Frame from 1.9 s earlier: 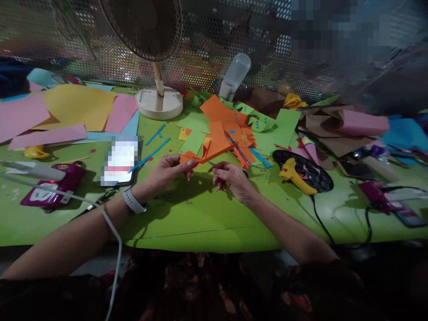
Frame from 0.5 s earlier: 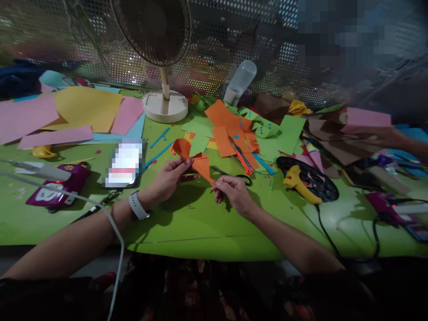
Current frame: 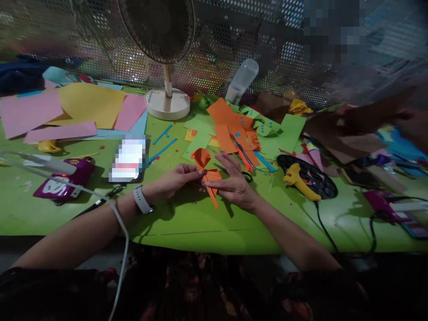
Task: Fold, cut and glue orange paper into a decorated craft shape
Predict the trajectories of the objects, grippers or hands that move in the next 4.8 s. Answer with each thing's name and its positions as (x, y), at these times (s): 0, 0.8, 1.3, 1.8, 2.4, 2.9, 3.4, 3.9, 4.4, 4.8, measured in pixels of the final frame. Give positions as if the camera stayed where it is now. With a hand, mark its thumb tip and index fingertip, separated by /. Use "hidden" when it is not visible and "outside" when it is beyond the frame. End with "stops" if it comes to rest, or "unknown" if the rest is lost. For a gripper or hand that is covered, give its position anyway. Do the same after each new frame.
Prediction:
folded orange paper bow: (206, 171) (207, 168) (206, 167) (206, 167) (206, 167) (205, 167) (204, 168) (202, 164) (203, 163) (205, 168)
left hand: (207, 172)/(205, 179) (206, 171)/(208, 176) (205, 171)/(210, 178) (209, 181)/(213, 180) (207, 180)/(209, 180) (208, 181)/(208, 186) (208, 175)/(206, 182) (205, 171)/(204, 172) (205, 170)/(204, 173) (206, 176)/(206, 178)
right hand: (214, 187)/(205, 185) (212, 184)/(211, 187) (214, 182)/(217, 188) (214, 184)/(217, 188) (213, 184)/(217, 188) (213, 185)/(216, 190) (216, 180)/(215, 182) (207, 177)/(207, 181) (215, 170)/(208, 182) (213, 175)/(217, 183)

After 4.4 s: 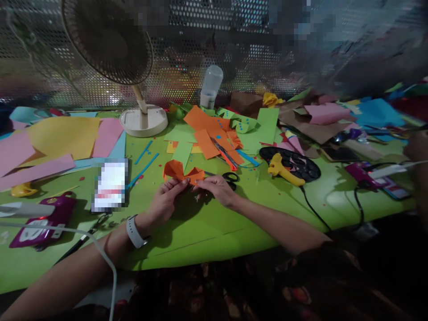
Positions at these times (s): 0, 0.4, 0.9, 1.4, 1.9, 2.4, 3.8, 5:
folded orange paper bow: (184, 175) (187, 179) (188, 176) (188, 174) (192, 180) (188, 176) (186, 160) (182, 189)
left hand: (188, 181)/(188, 184) (190, 187)/(191, 188) (194, 192)/(196, 183) (194, 192)/(195, 187) (184, 195)/(186, 196) (180, 188)/(183, 168) (155, 163)/(170, 154) (181, 192)/(180, 193)
right hand: (197, 179)/(193, 193) (196, 185)/(202, 192) (194, 187)/(197, 192) (194, 187)/(199, 193) (216, 163)/(210, 168) (211, 176)/(201, 170) (207, 175)/(199, 167) (235, 155)/(231, 151)

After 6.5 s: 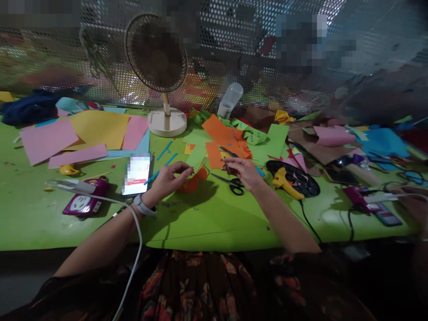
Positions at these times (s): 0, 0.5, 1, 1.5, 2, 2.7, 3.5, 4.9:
metal tweezers: (226, 160) (208, 180) (209, 180) (206, 172) (203, 182) (216, 171) (185, 203) (184, 206)
left hand: (193, 171)/(192, 172) (199, 186)/(196, 189) (203, 182)/(200, 192) (195, 172)/(191, 181) (189, 168)/(190, 168) (182, 159)/(176, 171) (184, 160)/(182, 173) (185, 161)/(183, 173)
right hand: (227, 164)/(223, 161) (211, 185)/(202, 178) (215, 177)/(208, 172) (216, 168)/(211, 170) (203, 182)/(199, 181) (217, 173)/(210, 174) (178, 206)/(173, 204) (179, 209)/(172, 207)

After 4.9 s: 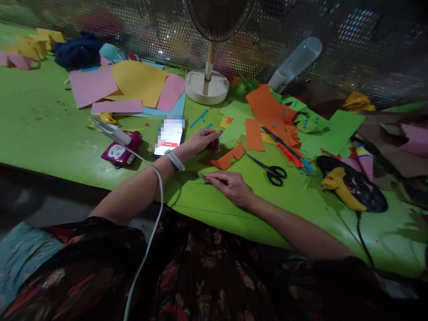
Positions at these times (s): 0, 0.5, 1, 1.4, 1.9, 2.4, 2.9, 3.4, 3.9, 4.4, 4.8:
folded orange paper bow: (228, 159) (228, 159) (228, 159) (228, 159) (228, 159) (228, 159) (222, 155) (221, 152) (221, 151) (224, 153) (226, 152)
metal tweezers: (215, 179) (215, 180) (216, 181) (215, 181) (216, 180) (236, 170) (266, 173) (279, 162) (273, 157) stops
yellow hot glue gun: (341, 187) (341, 187) (341, 187) (341, 187) (341, 187) (341, 187) (341, 187) (341, 187) (339, 182) (354, 179) (338, 159)
left hand: (224, 131)/(218, 144) (224, 131)/(219, 144) (224, 131)/(219, 145) (224, 131)/(219, 146) (224, 132)/(219, 146) (228, 135)/(219, 147) (229, 155)/(223, 156) (228, 154)/(225, 152) (227, 158)/(222, 151) (227, 157)/(225, 155) (230, 153)/(227, 154)
right hand: (209, 181)/(202, 177) (209, 182)/(202, 178) (210, 181)/(202, 177) (210, 182)/(201, 179) (210, 181)/(203, 178) (230, 169)/(223, 165) (262, 172)/(255, 168) (278, 167)/(273, 155) (340, 195)/(348, 183) (345, 184)/(354, 180) (313, 162)/(309, 159)

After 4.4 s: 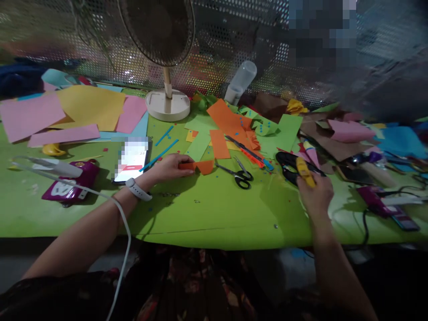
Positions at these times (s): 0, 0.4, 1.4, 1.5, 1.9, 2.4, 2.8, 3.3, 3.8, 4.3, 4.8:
yellow hot glue gun: (304, 171) (283, 160) (226, 173) (226, 173) (225, 173) (225, 173) (226, 174) (226, 174) (236, 174) (296, 176) (298, 179)
left hand: (195, 172)/(194, 169) (195, 168)/(195, 168) (197, 165)/(197, 171) (197, 166)/(197, 171) (197, 166)/(197, 170) (197, 167)/(197, 171) (197, 167)/(197, 171) (197, 167)/(197, 171) (195, 164)/(194, 169) stops
right hand: (300, 177)/(305, 172) (266, 165)/(264, 162) (221, 184)/(219, 178) (220, 184)/(219, 178) (219, 185)/(218, 178) (219, 184)/(217, 177) (219, 185)/(217, 177) (219, 184)/(217, 176) (237, 183)/(234, 174) (293, 181)/(299, 176) (237, 165)/(244, 168)

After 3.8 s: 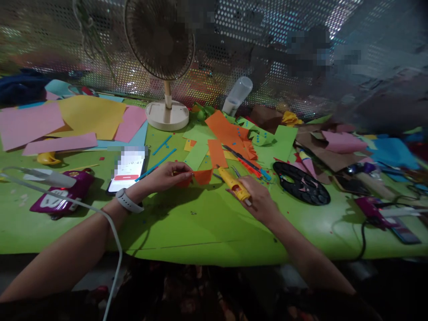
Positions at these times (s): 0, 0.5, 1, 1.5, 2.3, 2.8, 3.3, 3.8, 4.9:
folded orange paper bow: (195, 177) (194, 173) (195, 173) (194, 174) (194, 176) (194, 176) (195, 177) (196, 182) (199, 184)
metal tweezers: (237, 172) (237, 172) (237, 172) (243, 171) (236, 184) (233, 184) (231, 185) (223, 180) (217, 181)
yellow hot glue gun: (234, 185) (294, 187) (296, 191) stops
right hand: (235, 194)/(232, 185) (291, 192)/(297, 187) (235, 176)/(242, 179) (240, 174)/(240, 172) (228, 183)/(227, 182) (223, 184)/(224, 180) (223, 184)/(223, 179) (215, 180)/(216, 171) (210, 179)/(213, 174)

